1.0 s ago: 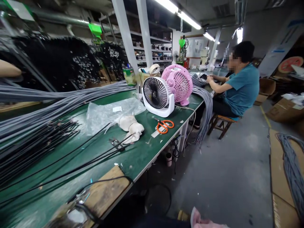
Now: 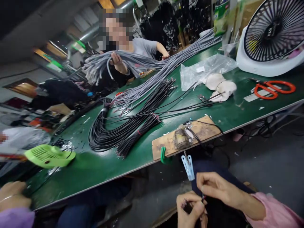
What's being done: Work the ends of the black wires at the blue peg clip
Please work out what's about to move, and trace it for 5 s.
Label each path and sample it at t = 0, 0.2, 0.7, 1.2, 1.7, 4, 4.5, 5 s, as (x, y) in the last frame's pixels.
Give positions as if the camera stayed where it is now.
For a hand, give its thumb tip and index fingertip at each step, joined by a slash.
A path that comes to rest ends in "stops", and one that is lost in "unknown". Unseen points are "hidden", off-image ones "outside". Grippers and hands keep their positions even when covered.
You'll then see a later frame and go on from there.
bundle of black wires: (196, 208) (190, 207) (185, 192) (186, 196) (188, 200) hidden hidden (196, 193)
right hand: (201, 186)/(204, 192) (191, 162)/(196, 174) (187, 155)/(184, 168) (195, 156)/(192, 168) (193, 179)/(194, 184) unknown

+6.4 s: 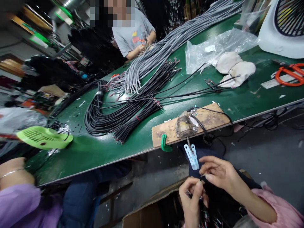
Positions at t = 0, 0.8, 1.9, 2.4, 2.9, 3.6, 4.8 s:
bundle of black wires: (201, 201) (200, 202) (190, 194) (188, 183) (190, 195) (203, 196) hidden
left hand: (201, 182)/(204, 189) (200, 182)/(201, 192) (199, 187)/(196, 190) (198, 177)/(197, 175) (194, 184)/(196, 187) (212, 183)/(209, 189) unknown
right hand: (203, 176)/(200, 162) (204, 174)/(198, 165) (194, 150)/(195, 160) (193, 146)/(188, 160) (201, 167)/(197, 170) (194, 189)/(193, 183) unknown

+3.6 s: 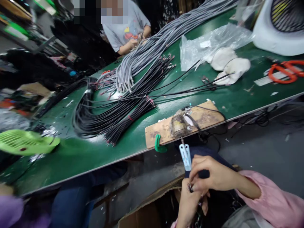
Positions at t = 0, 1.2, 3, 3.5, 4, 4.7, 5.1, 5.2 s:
bundle of black wires: (199, 198) hidden hidden hidden (189, 188) (183, 178) (187, 171) (186, 171)
light blue peg clip: (186, 157) (186, 157) (186, 157) (186, 157) (186, 157) (189, 149) stops

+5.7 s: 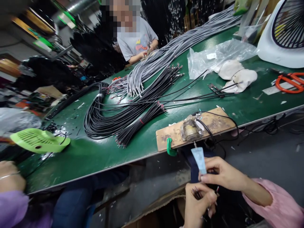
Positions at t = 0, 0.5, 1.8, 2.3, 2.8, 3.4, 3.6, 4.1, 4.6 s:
bundle of black wires: (202, 198) (204, 205) (202, 201) (197, 193) (199, 208) (206, 218) (206, 219) outside outside
left hand: (213, 193)/(211, 197) (208, 186)/(207, 190) (210, 194)/(209, 192) (205, 182)/(205, 182) (201, 194)/(204, 199) (207, 202)/(213, 209) (206, 199)/(213, 212) (208, 207)/(215, 218) (207, 211)/(213, 227)
right hand: (200, 181)/(200, 182) (200, 177)/(206, 183) (205, 158)/(206, 170) (199, 151)/(200, 161) (207, 190)/(201, 190) (216, 182)/(215, 187) (213, 195)/(208, 195) (218, 203)/(217, 210) (221, 187)/(218, 189)

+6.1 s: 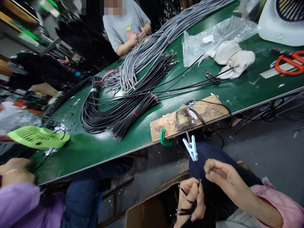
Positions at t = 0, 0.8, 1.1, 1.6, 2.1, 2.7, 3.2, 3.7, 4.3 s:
bundle of black wires: (192, 203) (188, 177) (190, 172) (191, 178) (202, 185) (201, 192) (200, 194) (199, 195) (189, 181)
left hand: (194, 182)/(199, 197) (197, 169)/(195, 171) (197, 164)/(196, 168) (197, 169)/(196, 176) (208, 172)/(202, 173) (199, 177)/(203, 183) (197, 176)/(203, 184) (196, 174)/(201, 187) (196, 173)/(199, 175)
right hand: (206, 179)/(204, 177) (188, 136)/(185, 150) (189, 137)/(188, 151) (199, 144)/(197, 150) (193, 167)/(199, 172) (201, 167)/(199, 171) (201, 169)/(200, 174) (199, 171)/(198, 172) (190, 137)/(186, 150)

